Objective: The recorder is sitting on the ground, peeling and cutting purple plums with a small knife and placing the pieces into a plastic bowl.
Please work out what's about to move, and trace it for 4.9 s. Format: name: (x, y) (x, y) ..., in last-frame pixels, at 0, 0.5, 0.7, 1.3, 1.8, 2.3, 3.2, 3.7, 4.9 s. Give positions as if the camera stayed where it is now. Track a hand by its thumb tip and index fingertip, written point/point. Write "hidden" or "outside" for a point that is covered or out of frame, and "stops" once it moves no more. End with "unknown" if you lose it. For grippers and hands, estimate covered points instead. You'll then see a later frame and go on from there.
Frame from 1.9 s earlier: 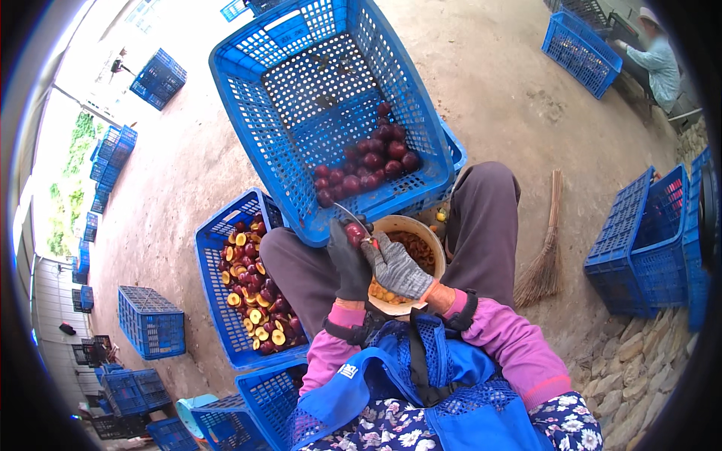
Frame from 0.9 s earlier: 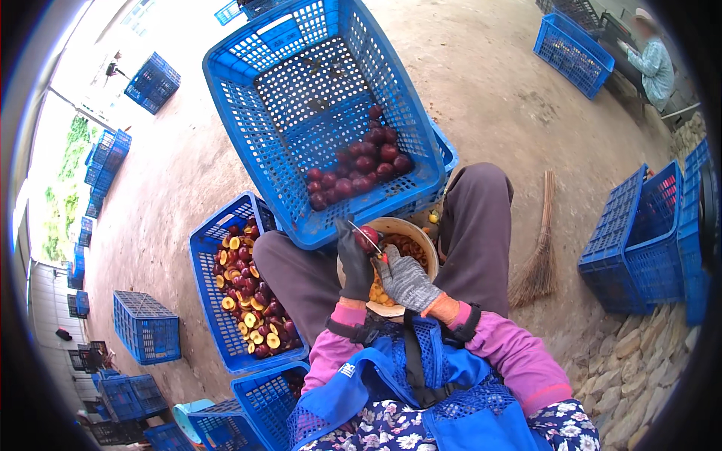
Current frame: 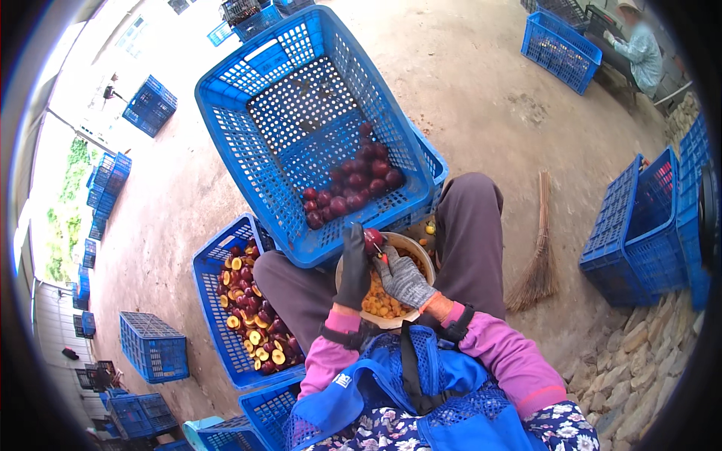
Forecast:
red-handled curved knife: (380, 254) (373, 258) (369, 255) (374, 250) (377, 252) (382, 235) (369, 178) stops
purple plum: (371, 241) (359, 246) (350, 239) (358, 234) (355, 232) (318, 237) (360, 249) hidden hidden
left hand: (369, 241)/(359, 222) (357, 241)/(345, 225) (354, 237)/(331, 216) (362, 231)/(356, 217) (367, 233)/(339, 198) (322, 234)/(319, 217) (349, 242)/(359, 252) (355, 244)/(357, 251) (354, 242)/(365, 249)
right hand: (377, 265)/(385, 255) (376, 268)/(384, 252) (371, 266)/(378, 251) (377, 265)/(379, 251) (380, 266)/(380, 252) (390, 241)/(395, 241) (364, 252)/(364, 243) (371, 253)/(367, 237) (377, 259)/(369, 242)

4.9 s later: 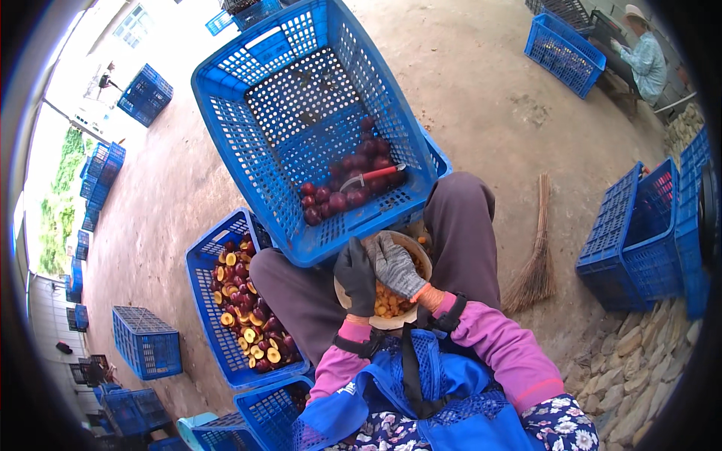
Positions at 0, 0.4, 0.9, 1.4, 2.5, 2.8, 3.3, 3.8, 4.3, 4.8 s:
red-handled curved knife: (370, 176) (370, 176) (370, 176) (370, 176) (370, 176) (357, 174) (365, 181) (362, 190) (380, 253) (385, 256)
purple plum: hidden hidden (342, 246) (243, 304) hidden hidden hidden hidden hidden hidden
purple plum: hidden hidden hidden hidden hidden hidden (341, 200) (331, 218) (364, 259) (369, 266)
left hand: (355, 242)/(365, 249) (375, 240)/(370, 257) (349, 251)/(318, 224) (240, 296)/(248, 285) (228, 203)/(243, 176) (338, 198)/(333, 195) (341, 189)/(343, 192) (311, 209)/(334, 205) (353, 258)/(365, 248) (365, 266)/(366, 251)
right hand: (377, 260)/(369, 242) (375, 274)/(370, 249) (377, 240)/(367, 251) (368, 236)/(368, 260) (334, 243)/(334, 238) (369, 168)/(371, 162) (372, 189)/(371, 183) (373, 201)/(369, 200) (392, 275)/(388, 260) (392, 280)/(385, 263)

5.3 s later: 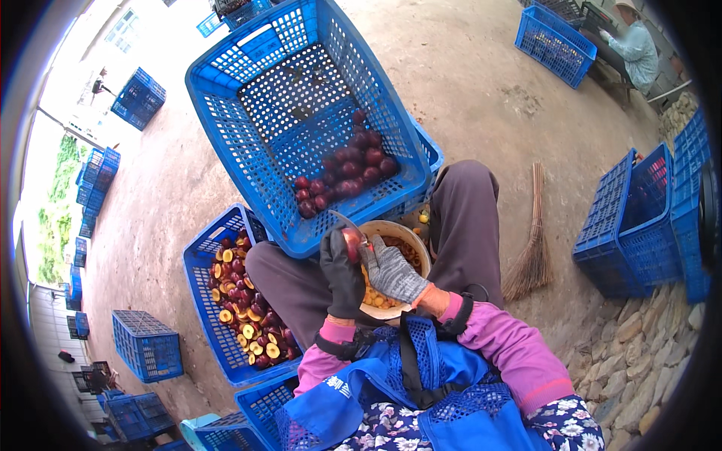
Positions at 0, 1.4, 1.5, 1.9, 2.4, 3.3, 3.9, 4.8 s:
red-handled curved knife: (361, 235) (375, 255) (374, 256) (371, 253) (366, 246) (372, 247) (371, 248) (360, 170)
purple plum: (351, 244) (353, 242) (353, 241) (351, 240) (339, 235) (351, 232) (335, 228) (351, 245)
left hand: (358, 246)/(341, 228) (330, 237)/(353, 228) (331, 238)/(353, 228) (341, 234)/(340, 214) (343, 234)/(320, 216) (348, 230)/(346, 219) (342, 231)/(316, 196) (352, 240)/(357, 234)
right hand: (373, 266)/(362, 243) (379, 276)/(379, 259) (375, 273)/(379, 253) (372, 268)/(376, 250) (367, 260)/(375, 247) (371, 258)/(378, 248) (377, 255)/(379, 250) (346, 250)/(342, 231)

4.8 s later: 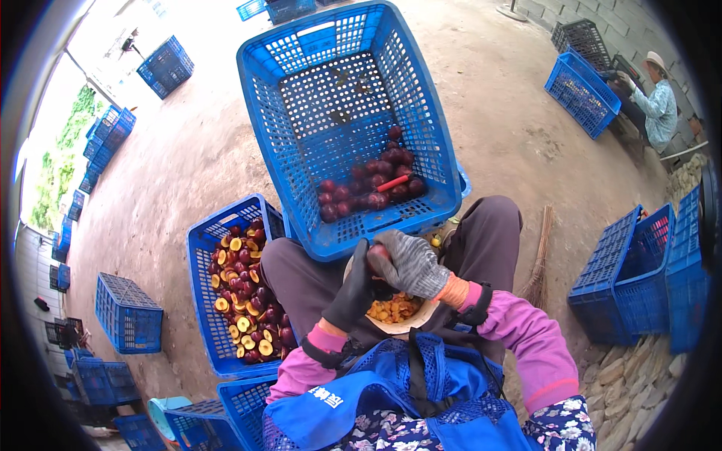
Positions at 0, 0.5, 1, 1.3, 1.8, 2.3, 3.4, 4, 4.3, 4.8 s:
red-handled curved knife: (386, 186) (386, 186) (386, 186) (386, 186) (386, 186) (386, 186) (386, 186) (378, 188) (375, 189) (397, 224)
purple plum: (378, 258) (385, 266) (371, 267) (361, 267) (345, 268) hidden hidden hidden hidden hidden
purple plum: hidden hidden hidden hidden hidden hidden hidden (375, 158) (349, 140) (360, 238)
yellow-fleshed plum half: hidden hidden hidden hidden (396, 272) (356, 293) hidden hidden hidden hidden
left hand: (380, 254)/(381, 249) (377, 256)/(380, 257) (408, 256)/(403, 263) (418, 263)/(412, 268) (330, 252)/(352, 253) (191, 341)/(196, 322) (361, 164)/(360, 159) (373, 153)/(379, 156) (338, 139)/(357, 136) (355, 236)/(366, 229)
right hand: (375, 263)/(373, 244) (391, 269)/(388, 251) (401, 256)/(395, 253) (409, 266)/(403, 261) (399, 262)/(391, 256) (351, 266)/(351, 286) (395, 217)/(397, 210) (382, 193)/(381, 188) (384, 191)/(385, 187) (396, 244)/(398, 236)

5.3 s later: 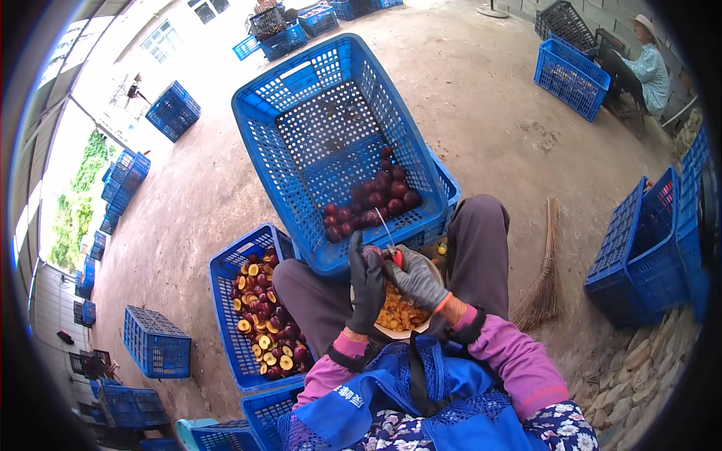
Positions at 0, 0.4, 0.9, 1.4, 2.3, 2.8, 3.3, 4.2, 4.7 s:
red-handled curved knife: (394, 247) (401, 239) (396, 258) (386, 270) (382, 260) (394, 266) (397, 273) (386, 271) (389, 267)
purple plum: (371, 257) (357, 258) (364, 266) (370, 273) (371, 264) (361, 257) (379, 257) (370, 256) (376, 250)
left hand: (373, 255)/(361, 236) (357, 258)/(361, 250) (346, 256)/(367, 256) (363, 267)/(374, 257) (381, 268)/(371, 255) (345, 252)/(359, 247) (363, 251)/(380, 246) (373, 252)/(366, 240) (372, 245)/(372, 236)
right hand: (384, 262)/(383, 258) (388, 257)/(388, 247) (389, 269)/(393, 260) (389, 290)/(385, 275) (393, 285)/(385, 265) (398, 287)/(391, 277) (398, 284)/(401, 277) (389, 279)/(396, 274) (389, 276)/(398, 262)

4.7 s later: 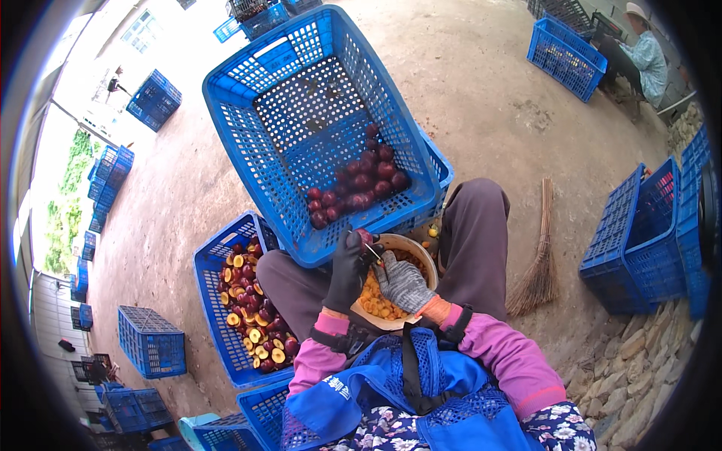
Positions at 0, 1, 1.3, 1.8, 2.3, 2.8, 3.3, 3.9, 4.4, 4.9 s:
red-handled curved knife: (378, 257) (381, 254) (381, 264) (377, 201) (368, 184) stops
purple plum: (363, 241) (364, 232) (344, 241) (341, 247) (359, 253) hidden hidden (258, 314) hidden hidden
left hand: (358, 237)/(358, 225) (377, 236)/(348, 198) (355, 248)/(343, 210) (326, 238)/(344, 239) (347, 248)/(364, 252) (357, 254)/(364, 262) (407, 260)/(403, 257) (250, 293)/(257, 293) (294, 364)/(293, 353) (303, 200)/(302, 193)
right hand: (378, 269)/(388, 252) (384, 269)/(382, 254) (387, 274)/(391, 267) (375, 201)/(378, 197) (365, 259)/(360, 242) (376, 267)/(370, 250) (382, 281)/(376, 261) (388, 247)/(375, 267) (333, 302)/(327, 291) (374, 186)/(380, 179)

